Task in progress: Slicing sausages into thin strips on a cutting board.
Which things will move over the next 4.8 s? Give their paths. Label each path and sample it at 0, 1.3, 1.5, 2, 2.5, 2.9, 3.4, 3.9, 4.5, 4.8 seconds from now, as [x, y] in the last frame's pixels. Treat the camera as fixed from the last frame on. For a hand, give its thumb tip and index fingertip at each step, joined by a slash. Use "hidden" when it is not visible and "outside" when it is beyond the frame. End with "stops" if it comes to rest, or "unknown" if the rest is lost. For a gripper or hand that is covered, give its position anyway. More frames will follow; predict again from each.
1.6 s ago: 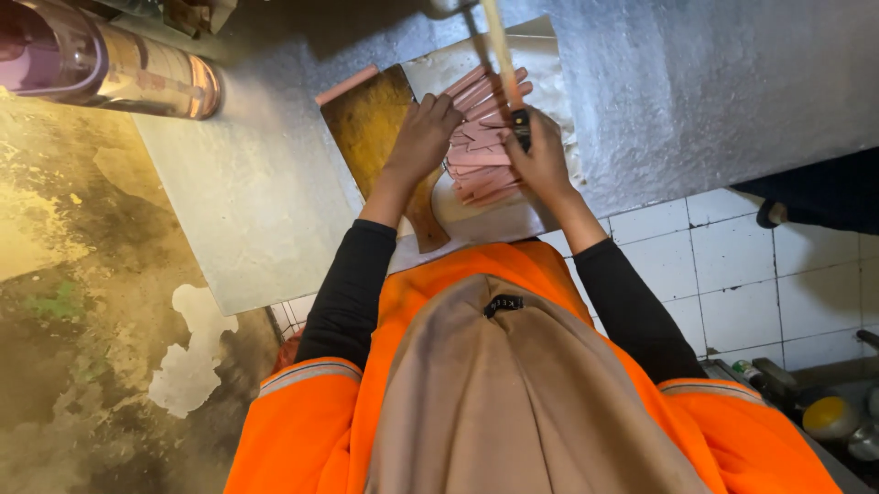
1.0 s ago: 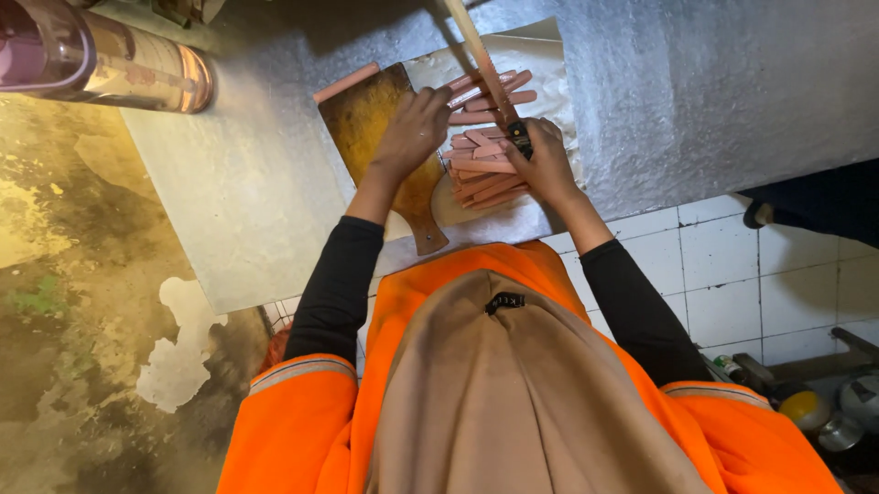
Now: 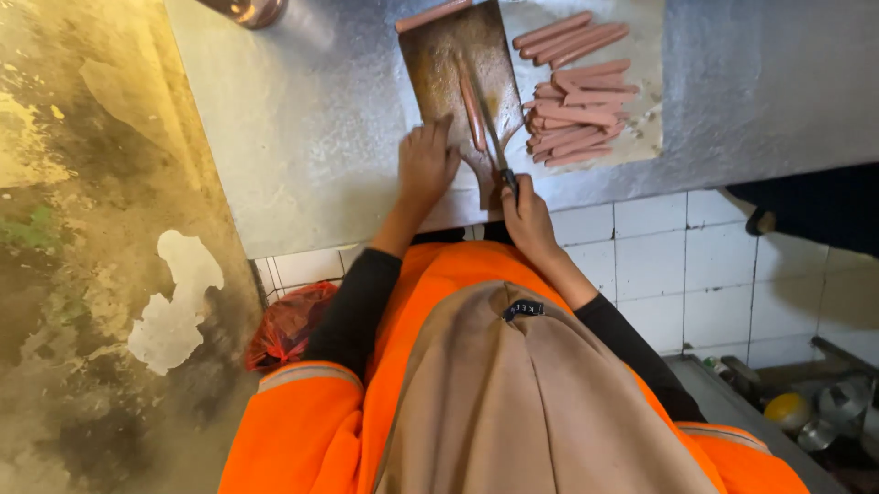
long knife with black handle: [488, 123] [493, 122] [494, 118] [493, 117] [491, 120] [501, 156] [519, 189] [498, 144] stops
thin pink sausage strip: hidden hidden hidden hidden hidden hidden [503, 97] [516, 85] stops
left hand: [458, 149]/[451, 115] [493, 138]/[479, 85] [494, 138]/[478, 81] [492, 140]/[479, 82] [496, 144]/[477, 86] [501, 146]/[478, 82] [499, 148]/[482, 90] [497, 138]/[483, 91] stops
right hand: [505, 190]/[509, 186] [503, 192]/[517, 190] [506, 190]/[520, 189] [505, 185]/[520, 184] [499, 180]/[518, 183] [511, 219]/[528, 220] [525, 242]/[538, 244] [507, 208]/[520, 197] stops

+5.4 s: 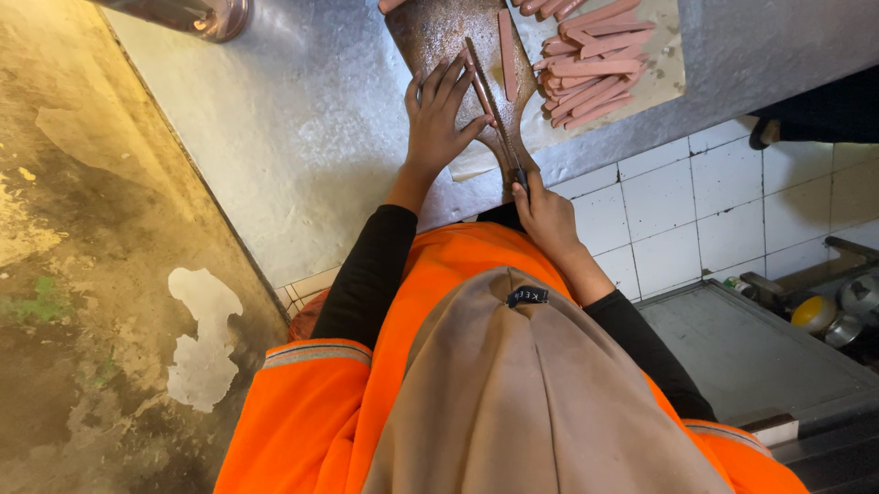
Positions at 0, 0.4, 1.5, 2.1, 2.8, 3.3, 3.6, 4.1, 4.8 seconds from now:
long knife with black handle: [497, 119] [498, 119] [493, 111] [488, 106] [517, 162] [542, 178] [616, 156] [681, 91] outside
pink sausage: [481, 91] [481, 92] [481, 93] [480, 92] [488, 94] [479, 91] [480, 51] [483, 26] hidden
thin pink sausage strip: [508, 55] [508, 55] [508, 55] [508, 55] [508, 55] [508, 55] [479, 43] hidden hidden
left hand: [497, 119]/[471, 69] [497, 119]/[471, 68] [496, 120]/[473, 70] [497, 122]/[474, 72] [502, 124]/[477, 72] [476, 99]/[466, 76] [496, 71]/[450, 36] [475, 65]/[470, 2] [545, 35]/[544, 15]
right hand: [518, 188]/[530, 173] [518, 187]/[530, 170] [512, 177]/[531, 168] [506, 170]/[524, 167] [536, 228]/[555, 222] [558, 228]/[553, 237] [601, 206]/[591, 207] [642, 158]/[633, 164] [592, 57]/[597, 73]

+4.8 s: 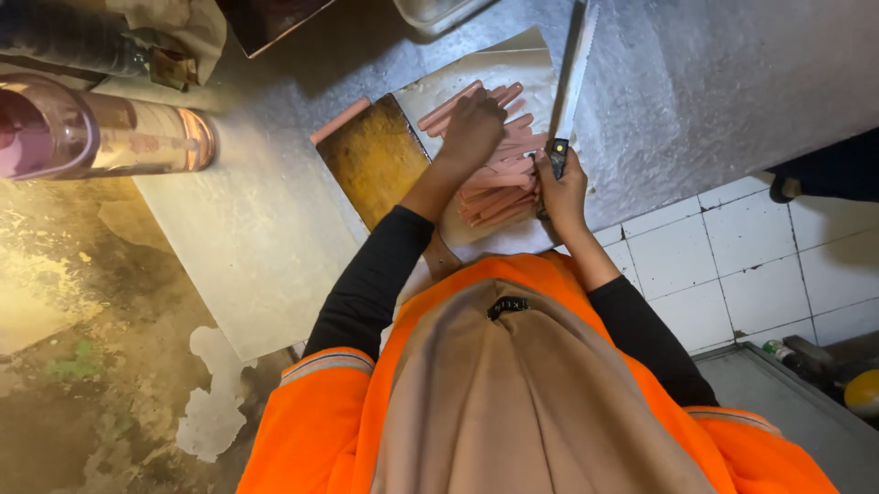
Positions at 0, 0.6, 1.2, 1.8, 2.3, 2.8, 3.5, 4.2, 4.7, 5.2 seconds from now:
long knife with black handle: [566, 103] [566, 60] [567, 58] [715, 78] [680, 80] [672, 78] [669, 88] [689, 102] [681, 105] [681, 106]
bunch of pink sausages: [448, 111] [448, 111] [463, 104] [480, 108] [474, 108] [474, 109] [391, 120] [365, 147] stops
long pink sausage slice: hidden hidden [506, 132] [588, 112] [570, 114] [562, 114] [564, 120] [581, 128] stops
thin pink sausage strip: hidden hidden hidden hidden [499, 113] [499, 113] [499, 113] [506, 119] [503, 146] [492, 122]
left hand: [504, 136]/[501, 122] [508, 145]/[503, 136] [484, 116]/[465, 86] [491, 127]/[478, 96] [480, 119]/[475, 94] [475, 122]/[475, 96] [396, 146]/[390, 110] [493, 143]/[482, 129] [496, 161]/[488, 147] [487, 142]/[479, 141]
right hand: [537, 154]/[544, 165] [530, 121]/[549, 116] [535, 135]/[547, 125] [631, 121]/[652, 128] [613, 119]/[629, 129] [607, 116]/[621, 126] [609, 118]/[623, 131] [627, 129]/[639, 136] stops

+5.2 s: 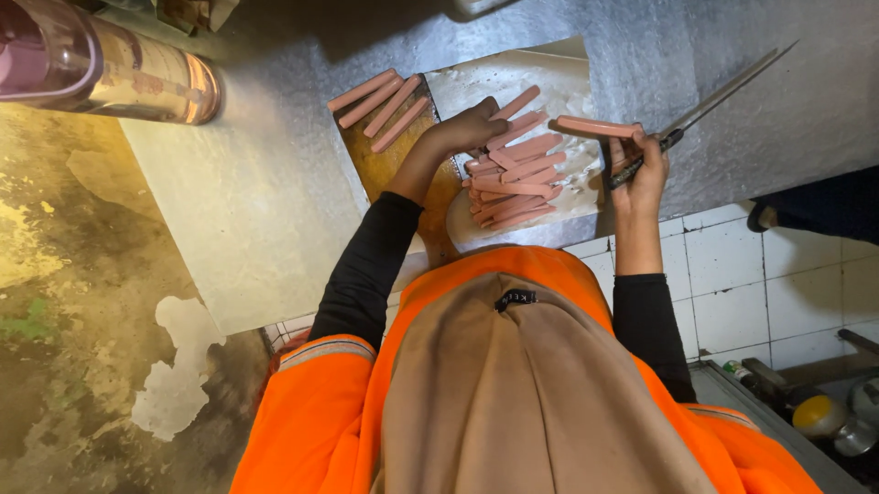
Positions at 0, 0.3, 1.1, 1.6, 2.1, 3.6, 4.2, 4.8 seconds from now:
pink sausage: [361, 91] [361, 91] [361, 91] [361, 91] [361, 91] [369, 83] [365, 73] [391, 83]
thin pink sausage strip: [514, 106] [514, 104] [511, 94] [507, 108] [499, 110] [484, 111] stops
left hand: [506, 125]/[496, 124] [505, 126]/[496, 123] [499, 118]/[500, 115] [485, 142]/[491, 121] [484, 155]/[498, 104] [373, 112]/[363, 90] [366, 103]/[361, 81] [399, 117]/[389, 99]
right hand: [640, 133]/[651, 143] [640, 128]/[652, 138] [640, 133]/[643, 137] [639, 129]/[649, 138] [642, 128]/[652, 138] [640, 134]/[641, 134] stops

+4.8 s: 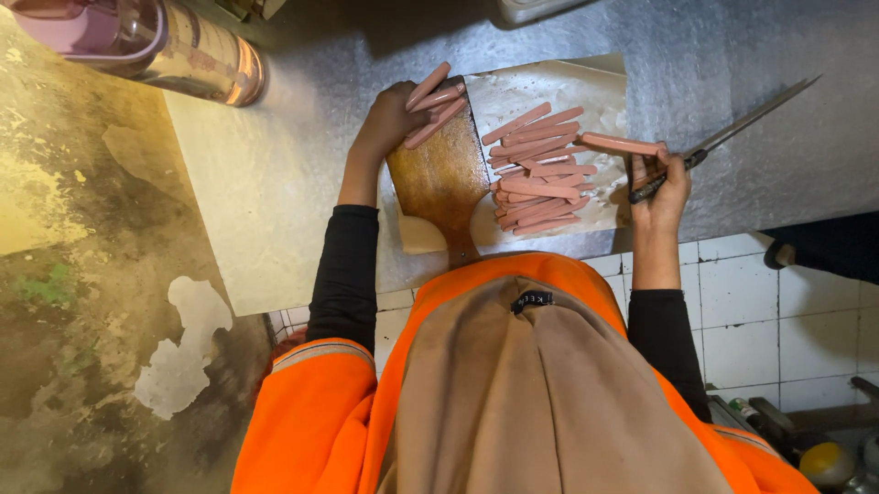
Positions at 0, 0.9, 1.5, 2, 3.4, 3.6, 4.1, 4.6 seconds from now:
long knife with black handle: [724, 137] [726, 137] [725, 137] [725, 140] [698, 111] [705, 121] [667, 135] [642, 142]
pink sausage: [427, 86] [409, 88] [409, 96] [411, 96] [401, 96] stops
long pink sausage slice: [621, 144] [623, 144] [623, 143] [623, 144] [559, 167] [559, 167] [559, 167] hidden
pile of pink sausage strips: [540, 178] [540, 178] [540, 178] [540, 178] [540, 178] [540, 178] [540, 178] [561, 173]
left hand: [431, 121]/[423, 102] [407, 120]/[404, 81] [421, 118]/[412, 77] [430, 120]/[410, 75] [433, 146]/[436, 124] [432, 157]/[432, 128] [449, 151]/[461, 130] [542, 194]/[549, 174]
right hand: [667, 154]/[668, 152] [667, 156]/[668, 153] [667, 154]/[670, 154] [667, 155]/[670, 161] [632, 142]/[644, 149] [640, 148]/[651, 156] [633, 167]/[638, 183] [580, 214]/[592, 208]

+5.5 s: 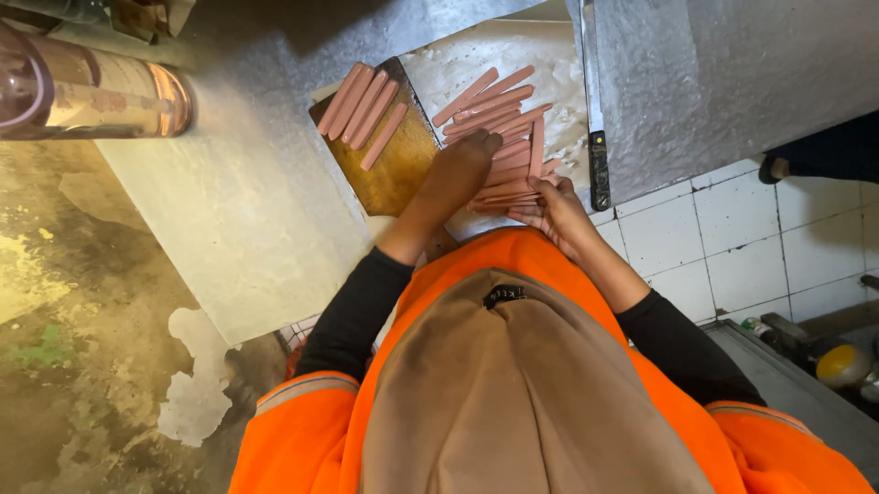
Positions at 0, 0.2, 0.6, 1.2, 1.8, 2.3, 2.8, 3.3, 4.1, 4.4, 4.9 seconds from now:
pink sausage: hidden hidden hidden hidden hidden hidden hidden [476, 85] [472, 95] [441, 108] [409, 144]
left hand: [483, 157]/[497, 149] [490, 145]/[492, 145] [491, 136]/[491, 139] [484, 153]/[492, 133] [468, 129]/[479, 113] [462, 123]/[466, 100] [481, 113]/[495, 101] [478, 122]/[485, 100] [477, 120]/[473, 103] [445, 114]/[446, 109] [401, 156]/[387, 151]
right hand: [536, 177]/[548, 177] [532, 180]/[544, 179] [536, 177]/[546, 178] [537, 171]/[546, 169] [539, 166]/[548, 160] stops

